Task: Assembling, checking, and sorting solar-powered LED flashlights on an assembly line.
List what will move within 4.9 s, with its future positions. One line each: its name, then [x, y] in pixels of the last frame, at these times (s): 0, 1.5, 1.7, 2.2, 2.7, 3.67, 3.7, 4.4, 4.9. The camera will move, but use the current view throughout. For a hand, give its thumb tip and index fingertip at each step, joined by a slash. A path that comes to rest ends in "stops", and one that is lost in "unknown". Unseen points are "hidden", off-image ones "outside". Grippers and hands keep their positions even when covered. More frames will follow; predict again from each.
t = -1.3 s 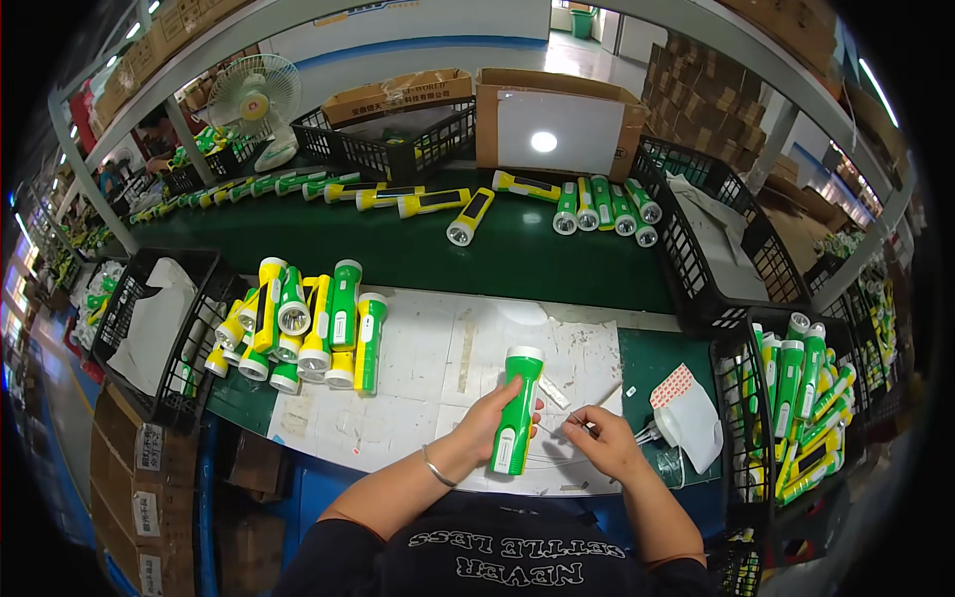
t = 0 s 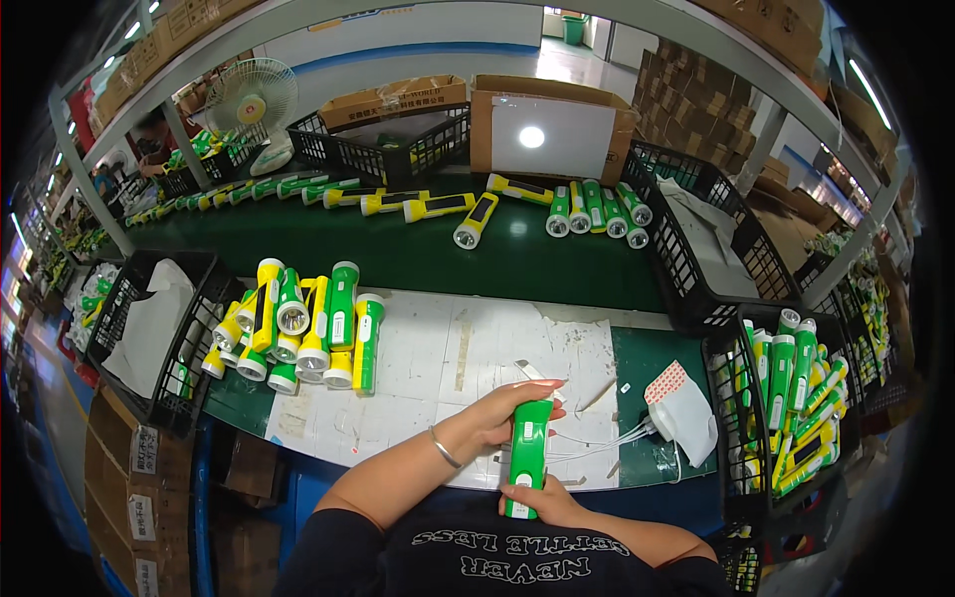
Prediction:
green and yellow flashlight: [528, 452] [510, 412] [504, 417] [521, 410] [499, 395] [515, 389] [514, 390] [556, 359] [780, 360]
white charging cable: [597, 445] [597, 445] [597, 445] [597, 445] [603, 438] [556, 420] [556, 420] [576, 420] [593, 420]
left hand: [548, 388]/[560, 387] [524, 402]/[516, 377] [525, 410]/[511, 383] [464, 439]/[469, 408] [496, 438]/[488, 397] [515, 424]/[501, 381] [514, 424]/[500, 380] [531, 399]/[530, 357] [508, 381]/[517, 360]
right hand: [502, 489]/[500, 500] [512, 447]/[541, 446] [533, 424]/[562, 432] [570, 429]/[566, 374] [524, 411]/[534, 398] [538, 409]/[540, 412] [538, 409]/[540, 412] [565, 424]/[579, 395] [759, 363]/[781, 353]

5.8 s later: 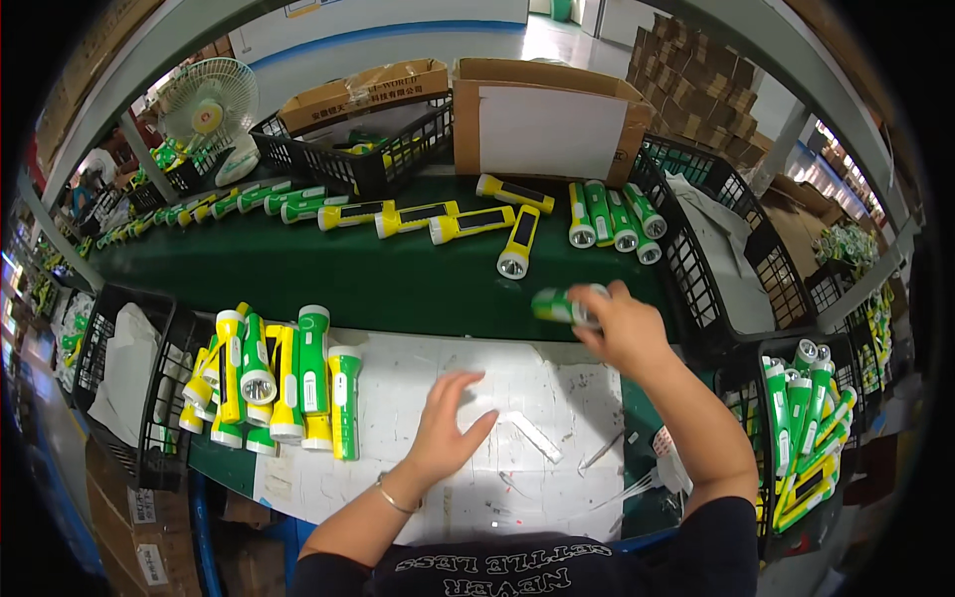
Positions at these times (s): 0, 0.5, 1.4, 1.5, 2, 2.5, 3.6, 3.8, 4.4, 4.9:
green and yellow flashlight: [573, 306] [500, 468] [503, 479] [503, 482] [501, 485] [513, 487] [511, 460] [510, 460] [491, 445] [826, 407]
white charging cable: [582, 504] [582, 504] [582, 504] [582, 504] [582, 504] [582, 504] [560, 501] [558, 501] [554, 500] [590, 515]
left hand: [490, 416]/[478, 378] [501, 435]/[524, 436] [499, 441]/[517, 439] [491, 443]/[513, 441] [517, 461]/[516, 439] [468, 500]/[473, 468] [503, 493]/[490, 449] [494, 488]/[486, 448] [501, 472]/[480, 432] [520, 478]/[523, 432]
right hand: [581, 339]/[569, 303] [566, 460]/[568, 405] [516, 502]/[529, 499] [517, 519]/[528, 515] [519, 491]/[552, 497] [557, 502]/[561, 444] [533, 469]/[537, 468] [531, 469]/[535, 469] [524, 500]/[536, 476] [803, 428]/[814, 430]

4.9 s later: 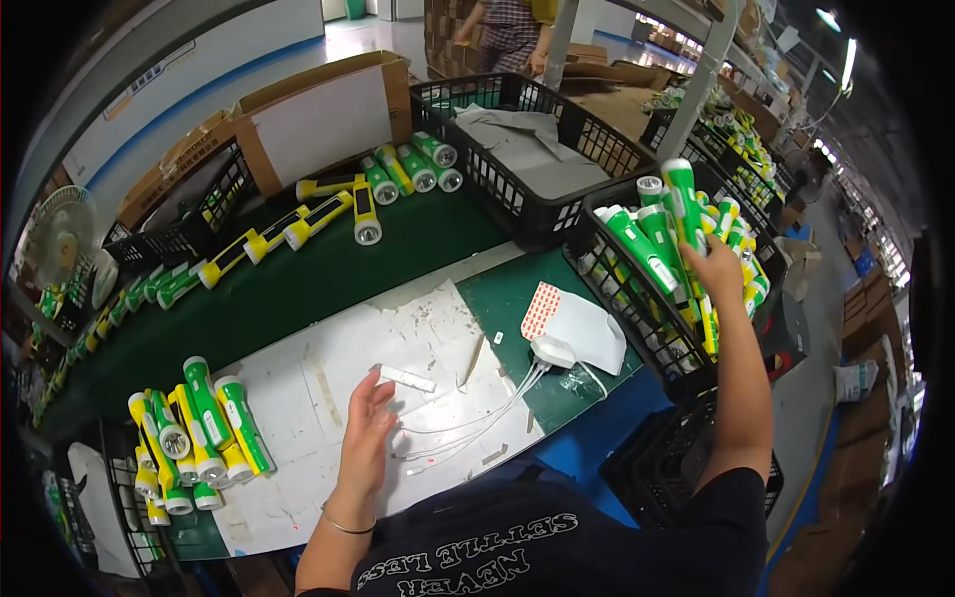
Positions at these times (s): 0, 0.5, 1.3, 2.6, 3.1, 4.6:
green and yellow flashlight: [364, 210] [364, 210] [408, 404] [399, 412] [385, 408] [381, 407]
white charging cable: [470, 422] [470, 422] [470, 422] [470, 422] [470, 422] [438, 424]
left hand: [385, 415]/[376, 376] [388, 403]/[384, 376] [376, 379]/[396, 369] [366, 390]/[389, 391] [336, 395]/[367, 386] [381, 458]/[356, 421]
right hand: [678, 249]/[696, 247] [474, 224]/[472, 190] [389, 367]/[375, 321] [426, 426]/[429, 419] [438, 480]/[438, 476] [404, 420]/[396, 392]

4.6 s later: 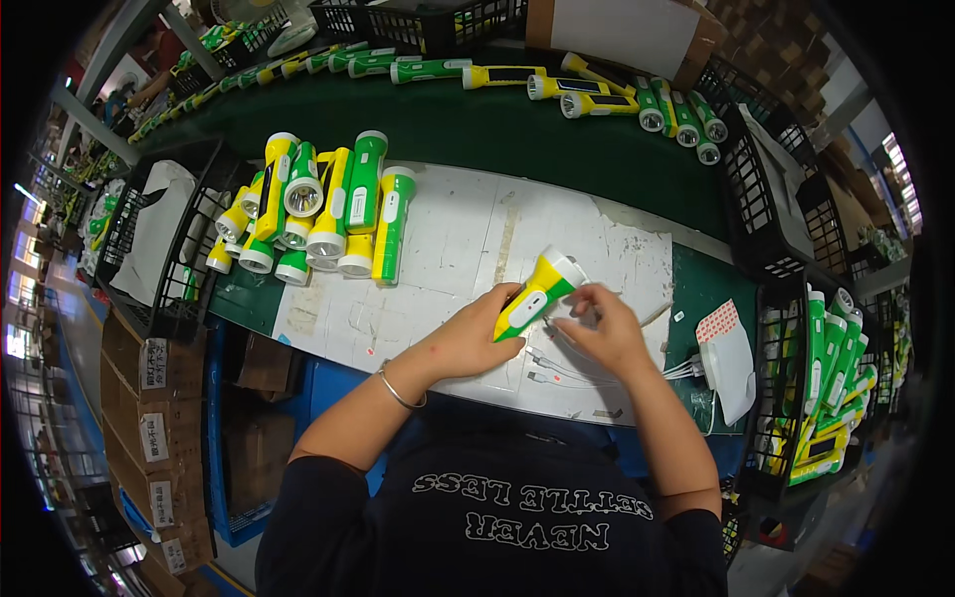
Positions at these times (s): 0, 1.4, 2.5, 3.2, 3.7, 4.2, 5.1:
green and yellow flashlight: [536, 297] [581, 266] [855, 392] hidden hidden hidden hidden
green and yellow flashlight: hidden hidden [788, 361] [805, 346] [814, 342] hidden hidden
white charging cable: [585, 352] hidden [606, 374] stops
left hand: [521, 347]/[521, 295] [588, 313]/[581, 264] [582, 277]/[583, 254] [606, 278]/[608, 261] unknown
right hand: [562, 326]/[572, 297] [575, 346]/[597, 311] [838, 401]/[867, 391] [801, 369]/[828, 340] [819, 355]/[844, 333] [840, 352]/[862, 343] [661, 153]/[680, 130]

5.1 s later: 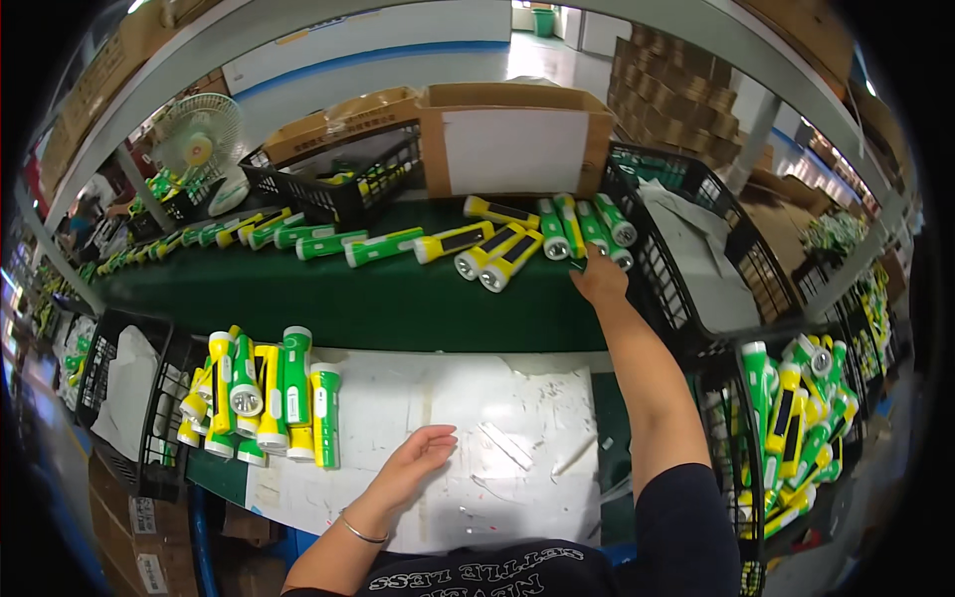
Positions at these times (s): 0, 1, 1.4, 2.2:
green and yellow flashlight: [552, 228] [508, 403] [476, 467] [476, 464]
left hand: [446, 453]/[453, 433] [472, 436]/[464, 387] [469, 441]/[494, 437] [471, 436]/[488, 446]
right hand: [571, 278]/[587, 246] [549, 411]/[526, 367] [538, 447]/[525, 447] [520, 500]/[512, 496]

